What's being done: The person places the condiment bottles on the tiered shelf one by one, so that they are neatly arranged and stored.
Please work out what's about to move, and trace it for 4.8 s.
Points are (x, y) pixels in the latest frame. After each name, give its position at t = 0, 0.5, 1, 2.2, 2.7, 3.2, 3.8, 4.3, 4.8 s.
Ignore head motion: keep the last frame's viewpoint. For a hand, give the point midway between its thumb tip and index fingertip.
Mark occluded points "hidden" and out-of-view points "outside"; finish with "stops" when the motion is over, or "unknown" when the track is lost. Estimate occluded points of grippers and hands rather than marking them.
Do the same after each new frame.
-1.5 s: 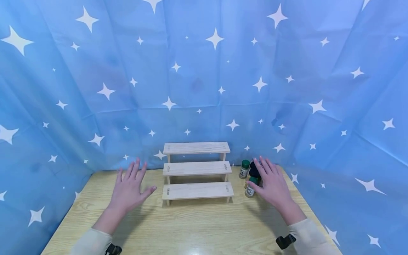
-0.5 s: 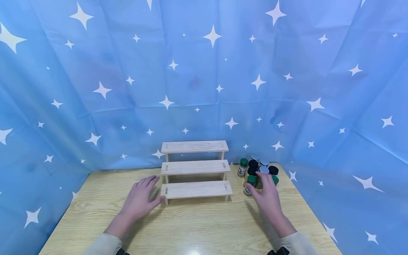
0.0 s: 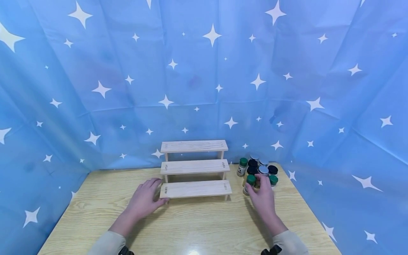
green-capped spice shaker: (249, 184) (249, 185) (249, 183) (213, 148) (191, 139) (179, 137) (176, 138) stops
right hand: (256, 180) (256, 180) (256, 178) (218, 141) (195, 133) (182, 130) (179, 132) (180, 134) (197, 143)

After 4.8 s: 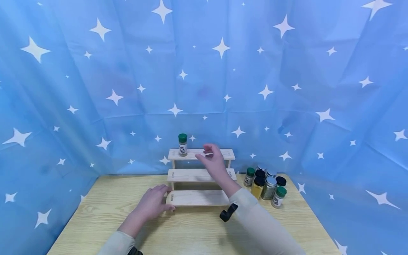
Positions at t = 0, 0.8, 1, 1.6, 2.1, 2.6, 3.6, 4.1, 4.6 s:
black-lidded jar of yellow powder: (258, 188) (258, 188) (258, 188) (258, 188) (258, 187) (256, 186) (245, 171) (232, 163) (220, 152)
right hand: (204, 150) (242, 170) (252, 172) (262, 178) (262, 179) (259, 179) (247, 160) (235, 153) (223, 142)

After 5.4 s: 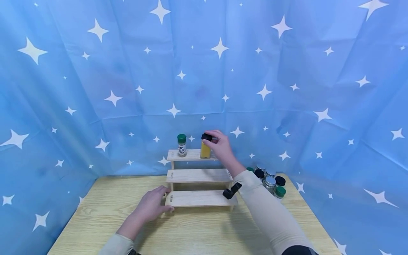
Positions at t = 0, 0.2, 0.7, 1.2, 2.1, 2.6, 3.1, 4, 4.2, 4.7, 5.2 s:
silver-lidded jar of green herbs: (269, 185) (269, 185) (269, 185) (269, 185) (269, 185) (269, 185) (269, 185) (268, 187) (267, 187) (266, 181) (260, 171)
right hand: (208, 136) (207, 135) (204, 136) (209, 139) (241, 162) (261, 168) (272, 176) (273, 180) (273, 180) (271, 171) (263, 159)

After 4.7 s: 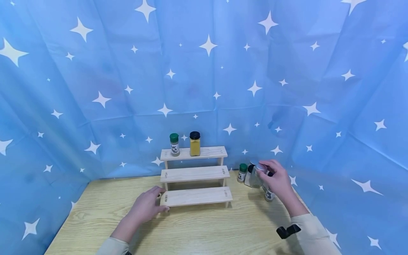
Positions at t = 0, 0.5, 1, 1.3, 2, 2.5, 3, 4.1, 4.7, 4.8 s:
silver-lidded jar of green herbs: (257, 176) (251, 167) (234, 157) (226, 150) (214, 144) stops
right hand: (263, 167) (255, 155) (239, 145) (229, 139) (218, 133) (217, 133) (218, 134) (255, 160) (273, 174) (274, 176)

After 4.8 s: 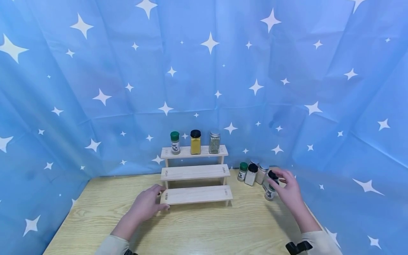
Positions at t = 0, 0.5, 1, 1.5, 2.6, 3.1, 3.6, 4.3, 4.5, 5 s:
green-capped spice shaker: (271, 191) (272, 189) (270, 190) (260, 184) (204, 161) (187, 164) (179, 165) stops
right hand: (275, 176) (275, 183) (275, 184) (265, 177) (207, 155) (189, 156) (180, 158) (180, 160) (183, 160) (200, 164)

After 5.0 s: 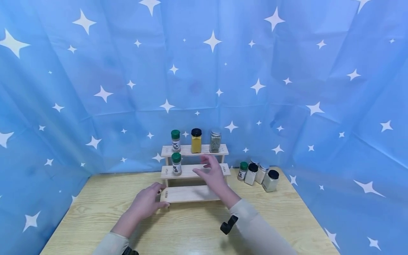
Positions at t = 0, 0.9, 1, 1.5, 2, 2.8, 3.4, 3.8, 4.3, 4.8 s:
black-lidded jar of grayish powder: (270, 181) (270, 181) (270, 181) (270, 181) (270, 180) (271, 181) (268, 177) (253, 172) (232, 165) (213, 163)
right hand: (201, 163) (257, 171) (265, 171) (281, 173) (279, 175) (277, 176) (270, 173) (256, 168) (235, 161) (216, 158)

